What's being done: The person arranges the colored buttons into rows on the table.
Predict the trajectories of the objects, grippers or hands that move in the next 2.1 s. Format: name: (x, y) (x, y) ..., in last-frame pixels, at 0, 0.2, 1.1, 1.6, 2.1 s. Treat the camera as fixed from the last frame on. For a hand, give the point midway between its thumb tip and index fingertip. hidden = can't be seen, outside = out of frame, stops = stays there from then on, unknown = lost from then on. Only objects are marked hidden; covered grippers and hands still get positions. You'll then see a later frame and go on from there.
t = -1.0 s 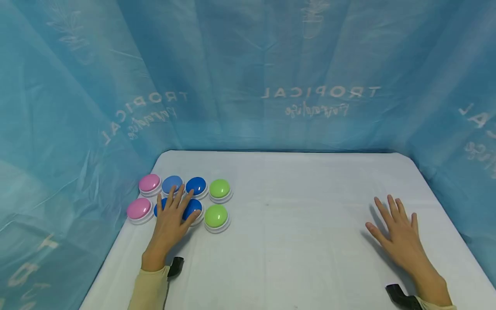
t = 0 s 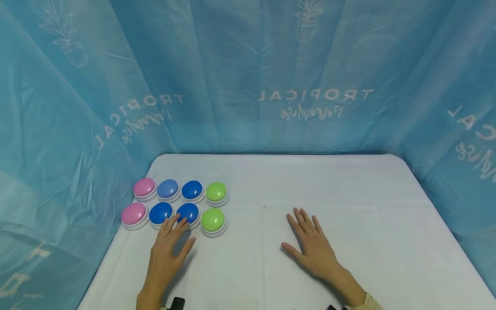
green push button: (213, 221) (213, 221) (216, 220) (223, 222) (257, 221)
left hand: (192, 231) (195, 237) (208, 234) (219, 242) (254, 247)
right hand: (286, 230) (264, 232) (224, 231) (232, 238) (266, 238)

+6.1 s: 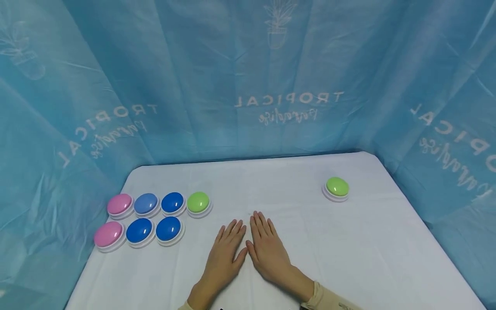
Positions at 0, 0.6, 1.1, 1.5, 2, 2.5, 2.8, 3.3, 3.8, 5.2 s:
green push button: (198, 203) (198, 203) (199, 203) (203, 205) (217, 208) (244, 210) (260, 209) (280, 200) (287, 191) (285, 191)
left hand: (247, 237) (206, 228) (200, 217) (203, 220) (219, 226) (246, 232) (260, 231) (280, 221) (287, 211) (281, 220)
right hand: (250, 230) (220, 213) (209, 204) (213, 207) (227, 213) (255, 217) (270, 217) (289, 209) (296, 199) (295, 211)

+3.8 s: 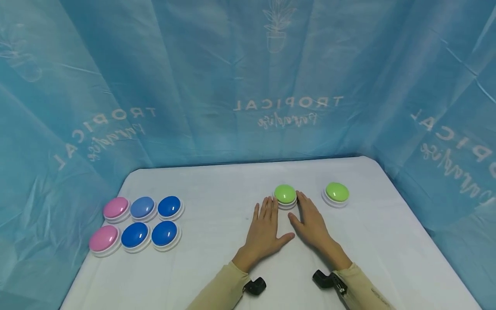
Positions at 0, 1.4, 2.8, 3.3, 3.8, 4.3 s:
dark blue push button: (165, 234) (165, 234) (165, 234) (165, 235) (170, 236) (201, 235)
left hand: (285, 216) (279, 226) (192, 261) (158, 254) (164, 254) (199, 257)
right hand: (295, 204) (293, 216) (201, 247) (179, 244) (179, 244) (212, 246)

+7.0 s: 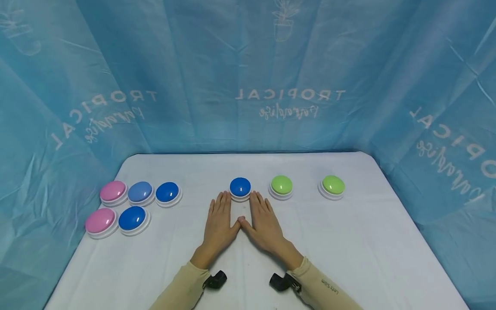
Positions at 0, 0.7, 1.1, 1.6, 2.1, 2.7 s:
dark blue push button: (167, 193) (167, 193) (167, 193) (167, 193) (167, 193) (178, 193)
left hand: (236, 206) (234, 209) (217, 223) (183, 226) (170, 209) (173, 208)
right hand: (247, 206) (243, 211) (220, 233) (195, 227) (186, 201) (191, 202)

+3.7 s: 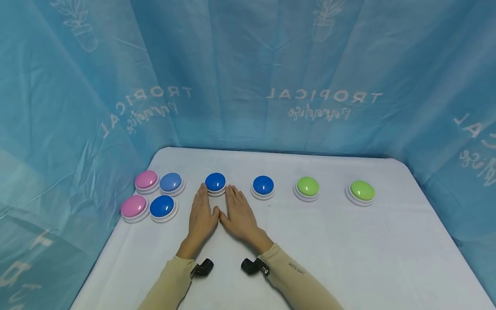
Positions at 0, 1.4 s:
left hand: (211, 196) (159, 220)
right hand: (224, 199) (176, 213)

